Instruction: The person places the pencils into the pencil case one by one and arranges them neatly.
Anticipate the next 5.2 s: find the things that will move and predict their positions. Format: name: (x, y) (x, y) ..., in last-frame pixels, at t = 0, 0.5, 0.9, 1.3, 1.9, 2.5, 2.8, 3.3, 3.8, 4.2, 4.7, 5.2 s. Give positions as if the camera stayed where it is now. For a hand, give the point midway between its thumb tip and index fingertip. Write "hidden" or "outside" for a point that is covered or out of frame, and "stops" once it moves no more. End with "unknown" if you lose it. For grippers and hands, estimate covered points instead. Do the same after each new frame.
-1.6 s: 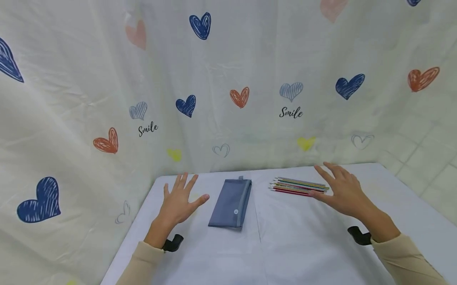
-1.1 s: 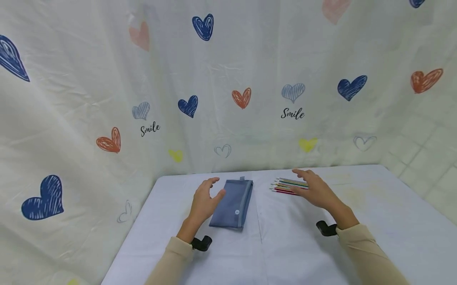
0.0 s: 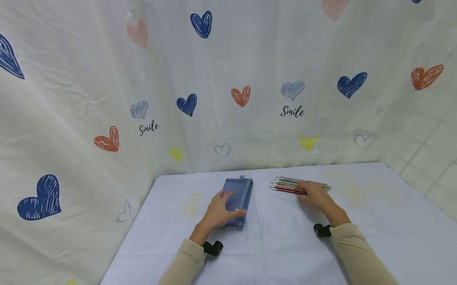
red pencil: (294, 192) (294, 195) (294, 199) (294, 201) (294, 202) (288, 199) (282, 199) (266, 206) (255, 206) (249, 204) (245, 204) (239, 202)
right hand: (303, 194) (303, 199) (303, 201) (304, 203) (302, 205) (292, 194) (286, 193) (271, 201) (260, 200) (255, 197) (252, 196) (250, 196)

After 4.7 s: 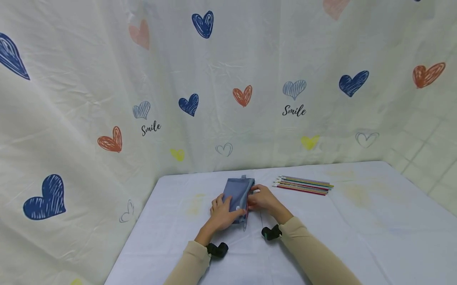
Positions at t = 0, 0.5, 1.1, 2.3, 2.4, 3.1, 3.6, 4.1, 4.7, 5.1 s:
red pencil: (248, 203) (242, 201) (234, 198) stops
red pencil: (300, 191) (300, 191) (300, 191) (300, 191) (300, 191) (300, 191) (300, 191) (294, 189) (292, 192) (291, 195)
right hand: (255, 195) (252, 196) (250, 201) (292, 186) (297, 186) (310, 190) (310, 191) (310, 192) (309, 196) (307, 199)

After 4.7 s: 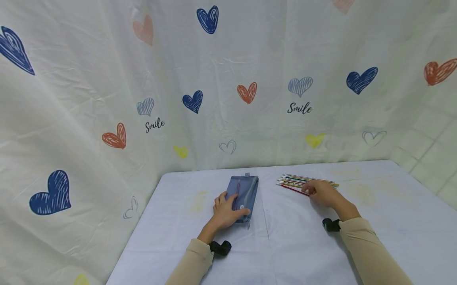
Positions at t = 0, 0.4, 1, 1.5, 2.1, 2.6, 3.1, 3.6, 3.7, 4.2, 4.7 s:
red pencil: (301, 192) (301, 196) (300, 194) (297, 191) (289, 195) (282, 196) (276, 200) (265, 204) (264, 205) (257, 203) (252, 204)
right hand: (314, 195) (311, 198) (307, 197) (302, 193) (293, 192) (287, 193) (282, 198) (271, 202) (269, 202) (262, 199) (257, 198)

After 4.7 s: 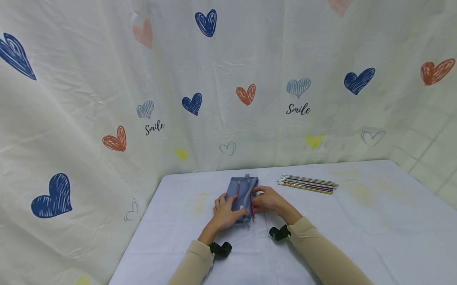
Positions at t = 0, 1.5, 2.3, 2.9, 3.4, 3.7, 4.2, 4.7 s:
red pencil: (252, 204) (238, 197) stops
right hand: (257, 199) (274, 194) (303, 184) (313, 185) (315, 188) (316, 188) (316, 191) (315, 195)

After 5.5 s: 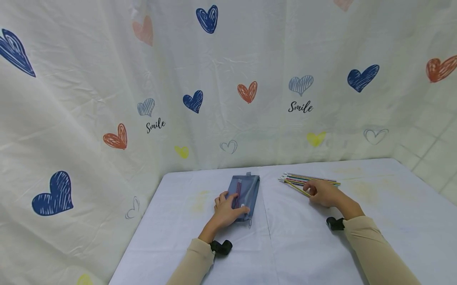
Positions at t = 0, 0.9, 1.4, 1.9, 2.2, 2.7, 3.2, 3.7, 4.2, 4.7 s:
yellow pencil: (305, 194) (302, 187) (297, 188) (292, 191) (287, 195) (278, 199) (268, 201) (259, 202) (255, 202) (252, 204)
right hand: (314, 197) (309, 190) (303, 188) (298, 190) (292, 193) (283, 197) (274, 199) (264, 198) (259, 198) (257, 198)

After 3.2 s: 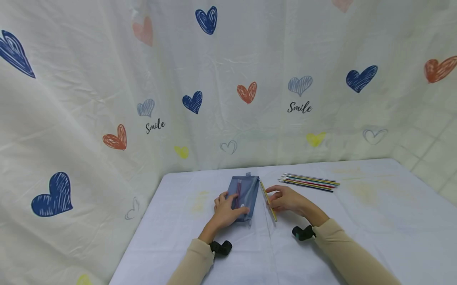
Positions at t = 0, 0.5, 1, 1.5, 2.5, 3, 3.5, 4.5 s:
yellow pencil: (268, 201) (259, 203) (255, 203) (251, 204) (240, 197) stops
right hand: (273, 199) (264, 198) (259, 198) (257, 198) (271, 194) (295, 185) (311, 183) (316, 190)

